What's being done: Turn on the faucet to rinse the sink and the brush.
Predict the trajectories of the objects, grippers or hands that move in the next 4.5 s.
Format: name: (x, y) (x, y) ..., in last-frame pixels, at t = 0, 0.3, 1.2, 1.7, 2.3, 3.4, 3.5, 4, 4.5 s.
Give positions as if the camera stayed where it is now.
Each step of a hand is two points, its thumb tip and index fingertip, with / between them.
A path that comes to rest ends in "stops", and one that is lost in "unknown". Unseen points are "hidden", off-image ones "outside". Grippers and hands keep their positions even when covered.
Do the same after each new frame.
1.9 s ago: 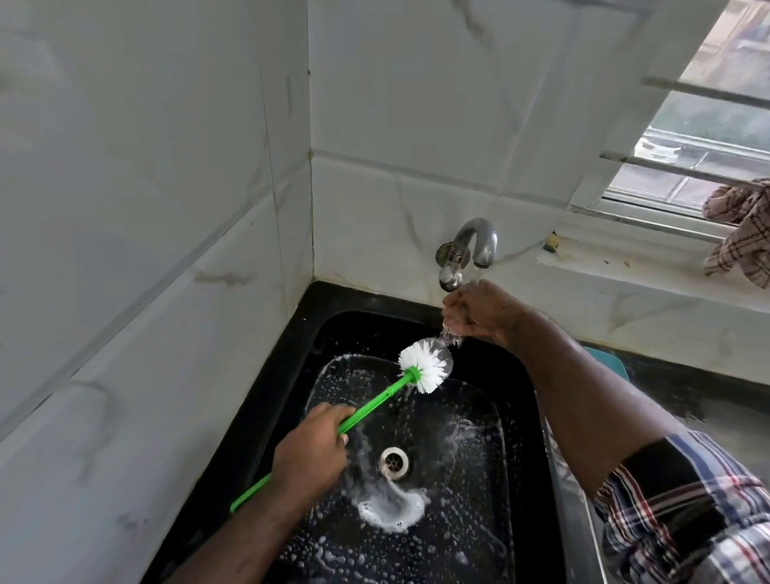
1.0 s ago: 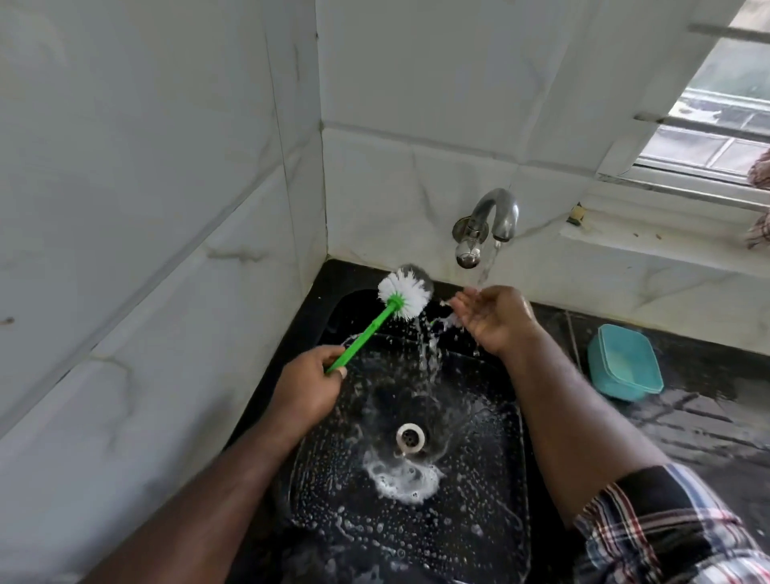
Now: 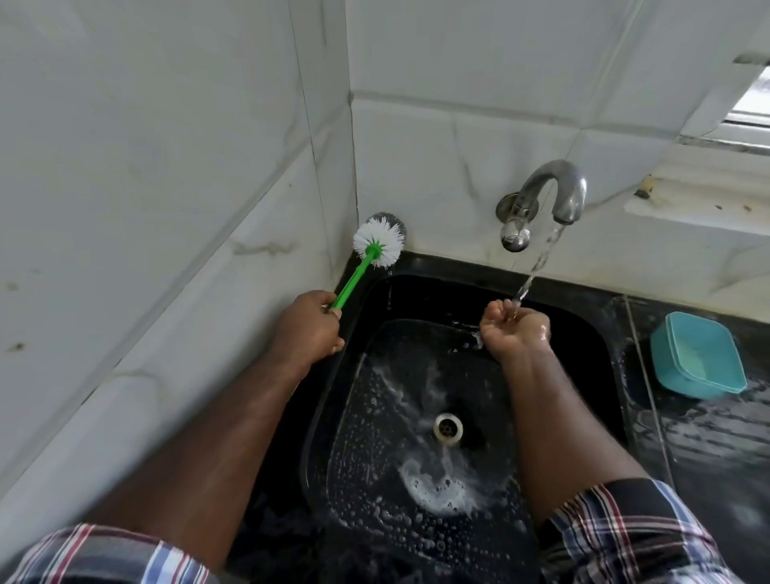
green-handled brush with white bristles: (353, 283) (357, 290) (351, 299) (347, 306) (334, 313) (331, 332) stops
left hand: (335, 309)/(334, 292) (340, 315)/(336, 298) (340, 324)/(337, 308) (335, 330)/(332, 313) (323, 338)/(322, 321) (321, 356)/(317, 338) stops
right hand: (504, 315)/(507, 303) (489, 294)/(475, 287) (468, 310)/(457, 316) (511, 327)/(514, 313) (450, 316)/(437, 309) (469, 336)/(455, 328) (493, 331)/(482, 320) (471, 312)/(475, 303) (497, 329)/(492, 318)

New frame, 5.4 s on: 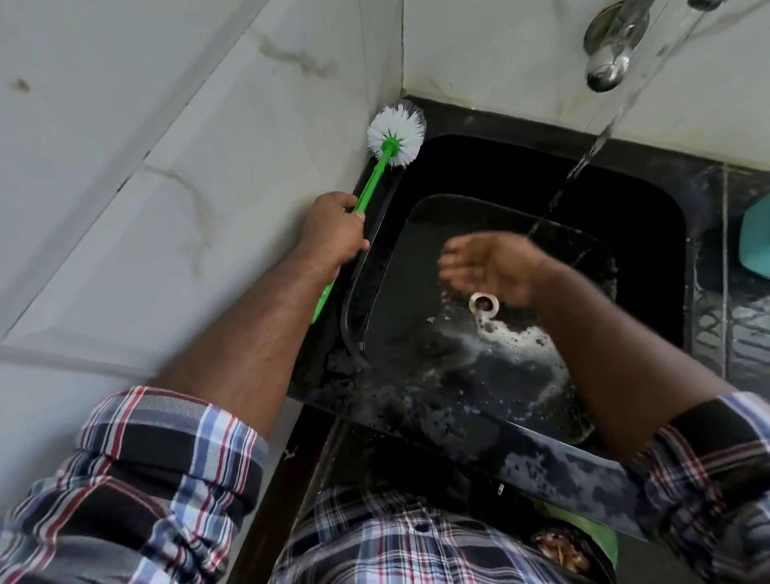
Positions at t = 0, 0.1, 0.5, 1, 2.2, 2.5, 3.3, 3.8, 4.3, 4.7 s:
green-handled brush with white bristles: (369, 188) (373, 188) (391, 186) (397, 189) (442, 202) (446, 206) (458, 210) (465, 210) stops
left hand: (357, 215)/(354, 198) (360, 215)/(355, 197) (376, 213)/(372, 197) (383, 215)/(378, 198) (430, 224)/(425, 208) (433, 230)/(429, 214) (445, 230)/(440, 215) (453, 232)/(448, 215) stops
right hand: (463, 251)/(448, 248) (512, 202)/(497, 199) (583, 172)/(582, 153) (440, 346)/(430, 358) (572, 147)/(573, 140) (532, 370)/(523, 385) (585, 163)/(584, 151) (620, 276)/(609, 285) (601, 193)/(582, 193) (585, 160)/(582, 148)

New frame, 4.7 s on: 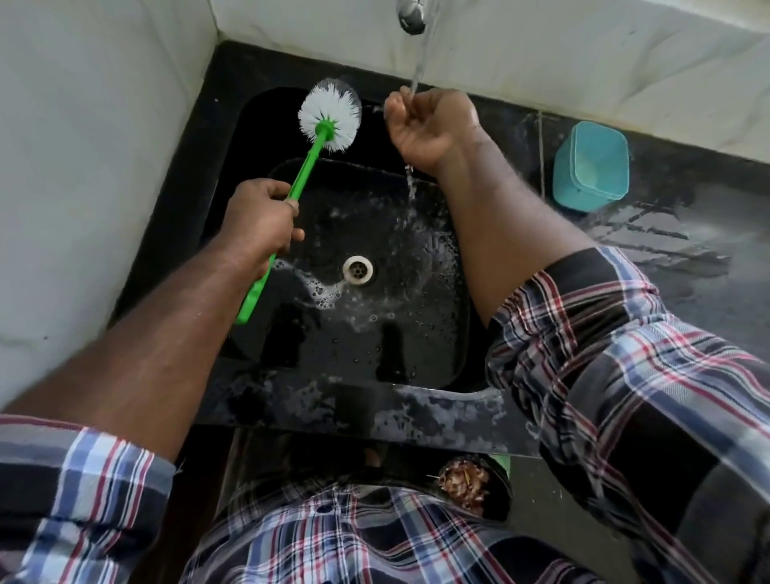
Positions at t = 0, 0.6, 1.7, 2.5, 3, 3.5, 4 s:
green-handled brush with white bristles: (302, 176) (305, 180) (274, 193) (245, 208) (281, 209) (303, 205) (307, 196)
left hand: (292, 201)/(288, 183) (294, 207)/(291, 189) (261, 216)/(260, 199) (233, 235)/(231, 216) (266, 237)/(265, 217) (290, 230)/(287, 212) (296, 218)/(294, 205)
right hand: (408, 107)/(400, 94) (467, 326)/(463, 343) (408, 96)/(397, 79) (343, 320)/(331, 330) (425, 373)/(428, 391) (453, 381)/(449, 396) (403, 132)/(393, 126)

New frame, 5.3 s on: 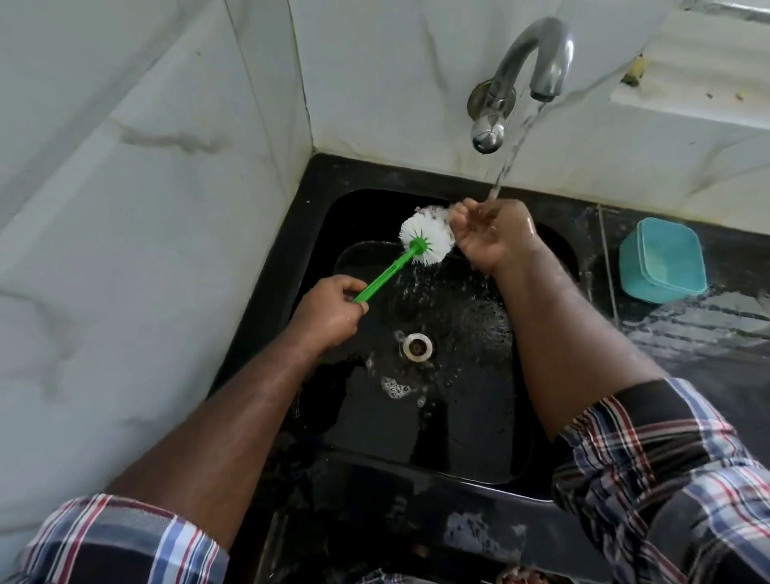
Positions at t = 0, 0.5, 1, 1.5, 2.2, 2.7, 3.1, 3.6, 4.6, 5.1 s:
green-handled brush with white bristles: (378, 283) (291, 195) (338, 228) (387, 251) (400, 258) (409, 263) (407, 264) (399, 264) (390, 265) (386, 266)
left hand: (367, 302)/(368, 285) (287, 222)/(288, 205) (332, 250)/(329, 235) (377, 271)/(377, 260) (391, 279)/(388, 265) (402, 282)/(398, 268) (399, 282)/(395, 270) (391, 283)/(388, 271) (383, 284)/(378, 271) (379, 284)/(374, 268)
right hand: (472, 220)/(467, 210) (388, 160)/(377, 158) (470, 219)/(472, 207) (521, 223)/(521, 219) (475, 220)/(471, 210) (548, 307)/(537, 310) (477, 235)/(466, 241) (499, 203)/(493, 200) (481, 220)/(480, 211) (477, 300)/(459, 309)

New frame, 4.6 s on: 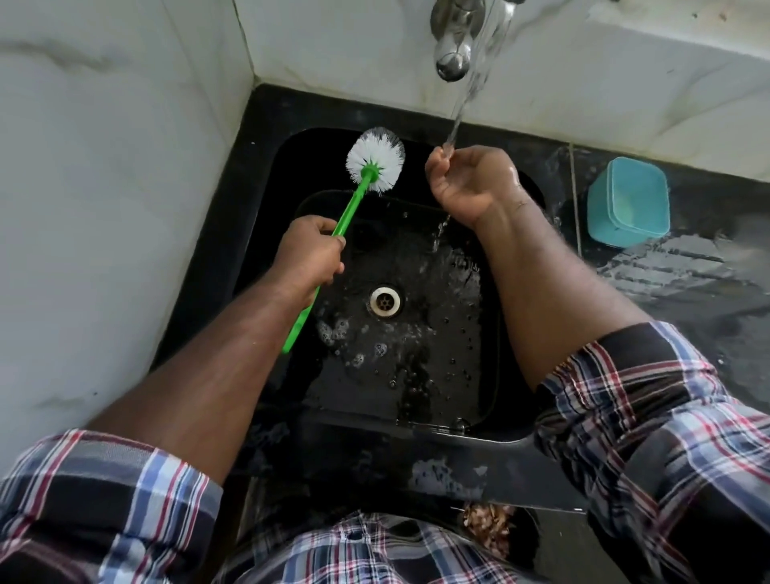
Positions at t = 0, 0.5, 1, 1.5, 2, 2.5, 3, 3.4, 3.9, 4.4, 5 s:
green-handled brush with white bristles: (348, 214) (343, 215) (342, 219) (337, 219) (333, 219) (329, 216) (333, 219) (355, 227) (362, 223) (352, 220) (340, 209)
left hand: (340, 236)/(336, 222) (336, 236)/(330, 219) (334, 239)/(334, 226) (328, 238)/(324, 222) (326, 241)/(320, 226) (321, 239)/(316, 223) (325, 240)/(321, 225) (346, 248)/(341, 233) (355, 246)/(350, 232) (344, 241)/(341, 227) (331, 232)/(327, 216)
right hand: (446, 161)/(444, 150) (441, 250)/(423, 261) (438, 182)/(425, 176) (433, 235)/(419, 244) (435, 183)/(424, 175) (431, 198)/(409, 201) (448, 160)/(443, 151) (459, 218)/(442, 231) (454, 165)/(440, 170) (447, 143)/(440, 137) (458, 173)/(449, 176)

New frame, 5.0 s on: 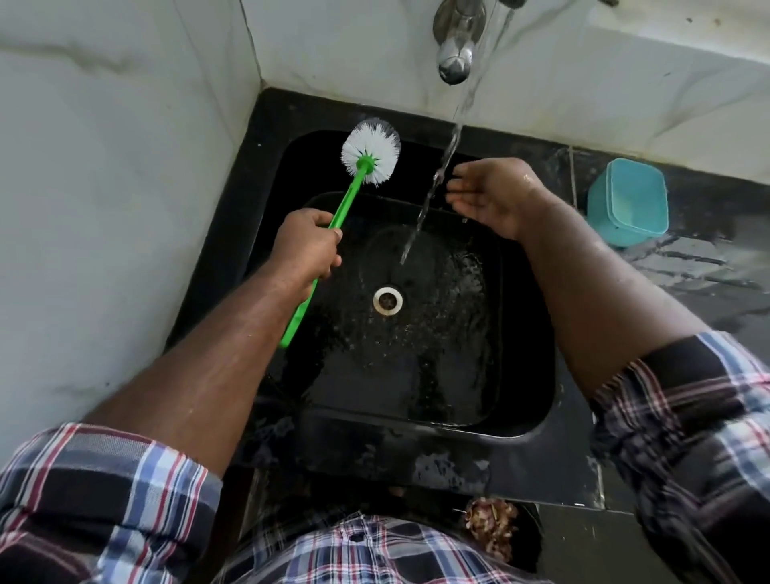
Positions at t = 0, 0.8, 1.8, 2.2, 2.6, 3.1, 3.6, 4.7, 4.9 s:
green-handled brush with white bristles: (344, 207) (268, 162) (288, 173) (323, 189) (355, 202) (376, 202) (376, 208) (370, 202) (370, 200)
left hand: (336, 229)/(332, 214) (276, 187)/(276, 189) (291, 197)/(294, 199) (323, 208)/(324, 210) (353, 223)/(356, 224) (374, 223)/(376, 222) (374, 227)/(374, 226) (366, 223)/(371, 223) (365, 220)/(370, 221)
right hand: (460, 173)/(451, 175) (403, 131)/(390, 128) (349, 251)/(334, 250) (445, 176)/(441, 161) (481, 139)/(463, 149) (465, 183)/(450, 186) (441, 181)/(436, 173) (442, 169)/(438, 160) (446, 160)/(445, 154)

